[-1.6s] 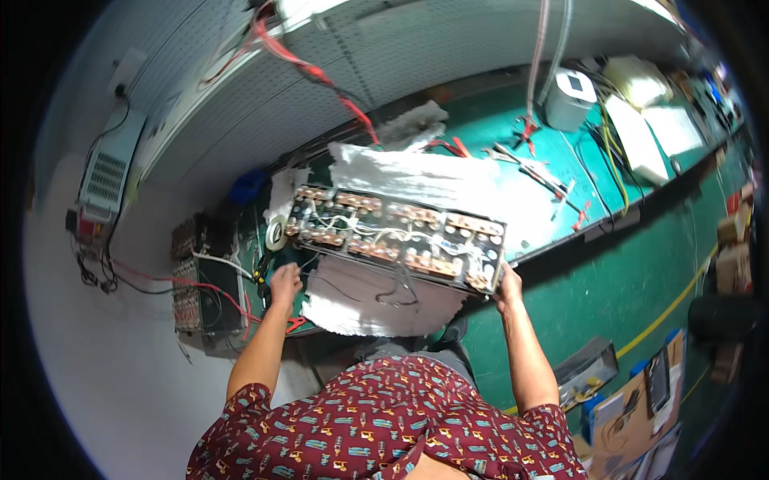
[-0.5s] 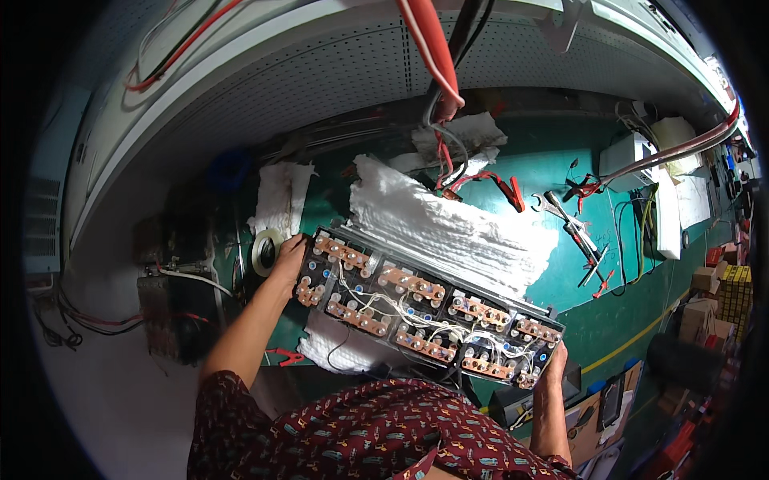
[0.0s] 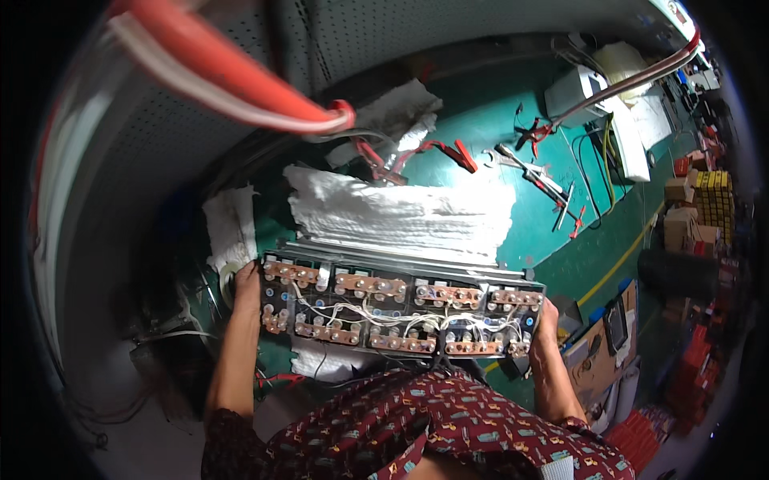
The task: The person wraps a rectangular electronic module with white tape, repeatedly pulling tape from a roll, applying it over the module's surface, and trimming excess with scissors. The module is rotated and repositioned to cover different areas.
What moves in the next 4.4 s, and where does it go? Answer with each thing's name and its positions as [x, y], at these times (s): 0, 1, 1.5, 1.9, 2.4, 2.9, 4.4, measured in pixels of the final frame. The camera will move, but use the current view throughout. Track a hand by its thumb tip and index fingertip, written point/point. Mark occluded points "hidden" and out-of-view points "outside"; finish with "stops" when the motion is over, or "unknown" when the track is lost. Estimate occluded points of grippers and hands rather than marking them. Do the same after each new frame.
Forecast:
black battery module with copper terminals: [400, 312] [392, 322] [396, 306] [394, 312] [394, 303] [395, 271] [395, 271]
large white padding sheet: [402, 222] [402, 222] [402, 222] [402, 222] [402, 222] [402, 222] [384, 316]
left hand: [260, 257]/[269, 254] [241, 278]/[256, 276] [256, 263]/[270, 271] [246, 271]/[257, 274] [234, 261]/[241, 261] [361, 357]/[362, 360] [375, 351]/[381, 348]
right hand: [536, 288]/[526, 291] [527, 290]/[523, 303] [520, 283]/[515, 294] [516, 290]/[513, 301] [526, 272]/[522, 286] [463, 192]/[461, 163] [458, 304]/[451, 297]

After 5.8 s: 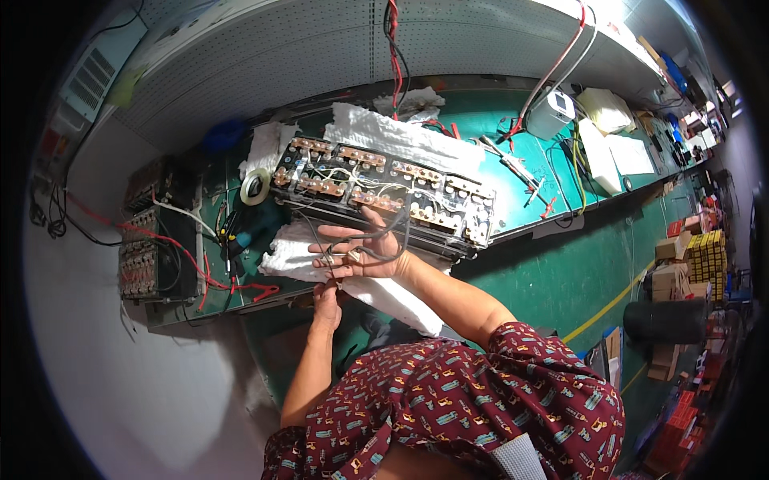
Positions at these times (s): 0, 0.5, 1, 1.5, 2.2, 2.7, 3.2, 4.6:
black battery module with copper terminals: [384, 194] [384, 194] [384, 194] [384, 194] [375, 215] [379, 202] [382, 190] [382, 184]
large white padding sheet: [367, 282] [399, 244] [365, 225] [367, 234] [348, 263] [362, 245] [371, 220] [395, 219]
left hand: [334, 277]/[337, 268] [355, 237]/[348, 216] [319, 211]/[320, 221] [341, 230]/[314, 221] [327, 232]/[318, 232] [337, 224]/[313, 221] [330, 211]/[311, 211] [350, 225]/[318, 201]
right hand: [367, 204]/[319, 230] [365, 208]/[319, 237] [430, 243]/[413, 249] [445, 147]/[448, 134] [405, 176]/[391, 168] [389, 159]/[368, 153] [383, 169]/[381, 148] [363, 175]/[375, 151]

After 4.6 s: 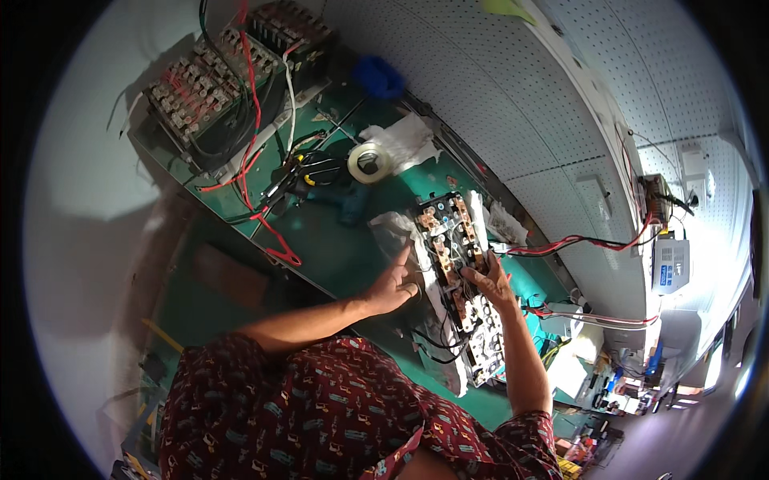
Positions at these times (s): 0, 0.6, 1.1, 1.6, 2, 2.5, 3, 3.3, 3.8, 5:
large white padding sheet: [429, 300] [417, 305] [396, 313] [360, 305] [357, 303] [357, 302] [357, 302] [357, 302] [358, 297] [369, 289]
roll of white tape: [369, 162] [369, 162] [369, 162] [370, 158] [389, 168] [406, 233] [423, 142] [440, 140] [430, 132] [404, 138]
left hand: [415, 289]/[410, 242] [383, 272]/[393, 247] [347, 227]/[347, 226] [366, 157]/[360, 143] [373, 166]/[372, 154] [384, 240]/[382, 217] [416, 144]/[424, 128] [448, 138]/[452, 130] [437, 129]/[442, 122] [413, 126]/[418, 124]
right hand: [465, 273]/[478, 255] [476, 263]/[483, 256] [476, 265]/[487, 255] [476, 264]/[487, 253] [481, 254]/[497, 245] [454, 239]/[444, 238] [521, 189]/[524, 188] [502, 200]/[511, 197] [457, 229]/[474, 204] [481, 223]/[475, 224]

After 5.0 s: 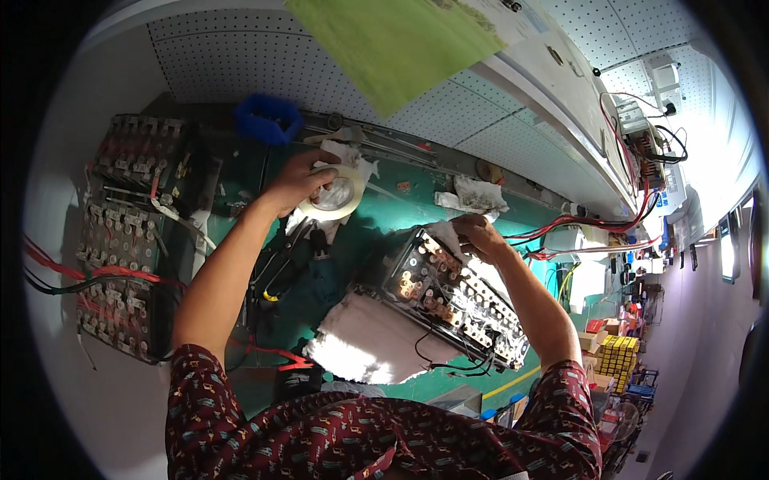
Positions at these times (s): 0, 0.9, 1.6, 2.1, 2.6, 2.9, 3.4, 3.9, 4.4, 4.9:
large white padding sheet: [382, 340] [377, 342] [375, 364] [380, 350] [428, 348] [439, 343] [434, 337] [441, 343] [440, 343] [432, 338]
roll of white tape: [332, 191] [307, 236] [317, 316] [316, 315] [313, 312] [323, 344] [332, 353] [372, 367] [397, 361] [408, 353]
left hand: [334, 174]/[337, 163] [308, 210]/[318, 206] [314, 290]/[323, 278] [314, 288]/[318, 274] [316, 284]/[324, 271] [325, 315]/[333, 288] [335, 324]/[339, 292] [369, 339]/[365, 306] [397, 330]/[380, 295] [314, 287]/[306, 269]
right hand: [455, 224]/[448, 225] [444, 230]/[440, 236] [389, 341]/[384, 342] [355, 358]/[345, 357] [405, 317]/[388, 308] [413, 311]/[401, 299] [379, 302]/[377, 291] [385, 296]/[382, 288] [399, 350]/[413, 325] [416, 359]/[416, 345]

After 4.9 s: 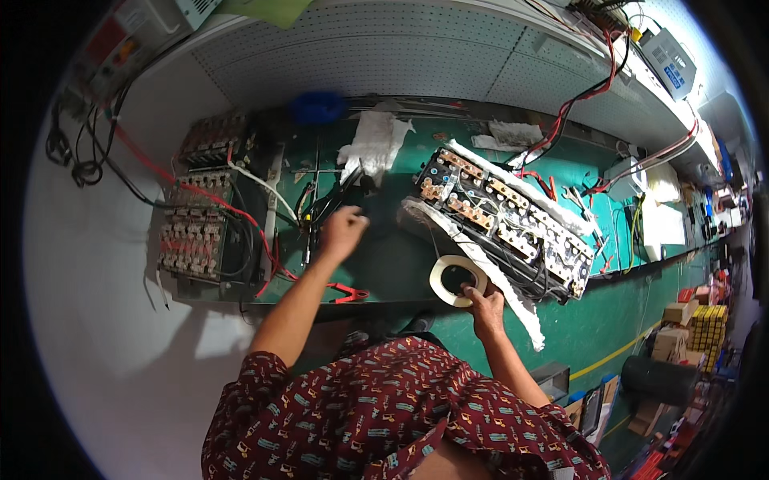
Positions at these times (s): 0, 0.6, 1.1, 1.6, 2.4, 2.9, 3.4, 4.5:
roll of white tape: [458, 281] [453, 280] [449, 278] [445, 277] [465, 303] [484, 339] [502, 345] [495, 296]
scissors with black and yellow handles: [330, 199] [335, 192] [367, 238] [392, 237] [399, 267] [419, 282] stops
left hand: [366, 223]/[360, 211] [324, 214]/[315, 207] [330, 260]/[327, 245] [356, 247]/[347, 237] [384, 257]/[378, 249] [440, 280]/[441, 274] [520, 293]/[519, 269] [504, 259]/[506, 255]
right hand: [467, 289]/[469, 276] [464, 288]/[465, 276] [459, 287]/[460, 272] [457, 285]/[456, 273] [470, 309]/[473, 286] [489, 343]/[490, 330] [502, 352]/[505, 338] [496, 302]/[491, 296]

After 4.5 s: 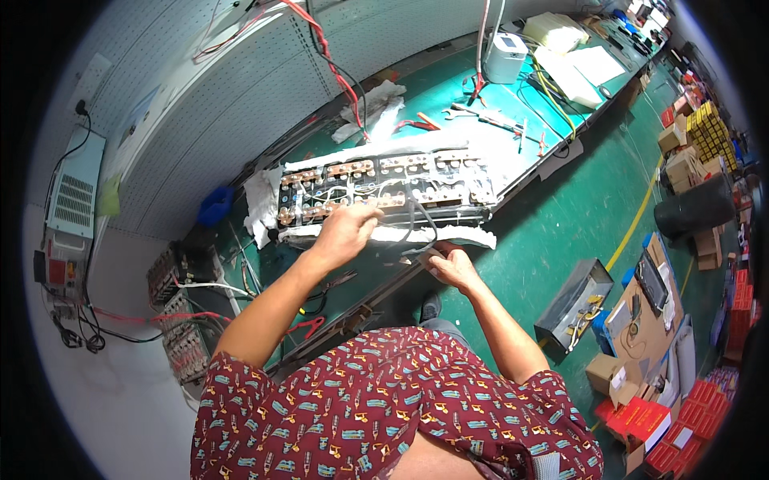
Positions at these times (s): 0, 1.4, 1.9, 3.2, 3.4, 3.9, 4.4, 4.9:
large white padding sheet: [396, 235] [381, 229] [402, 230] [402, 230] [402, 230] [406, 229] [409, 232] [413, 231]
roll of white tape: [428, 254] [437, 239] [512, 247] [511, 155] [500, 145] [506, 160] [511, 167] [505, 152]
left hand: [380, 225]/[384, 219] [310, 269]/[309, 267] [386, 249]/[387, 237] [530, 157]/[524, 165] [523, 142]/[518, 156] [530, 152]/[521, 162] [530, 154]/[524, 165] [524, 137]/[519, 151]
right hand: [430, 259]/[427, 256] [432, 250]/[429, 250] [509, 234]/[501, 233] [496, 126]/[490, 131] [455, 116]/[446, 121] [435, 154]/[427, 162] [444, 166]/[432, 167] [438, 157]/[434, 156]

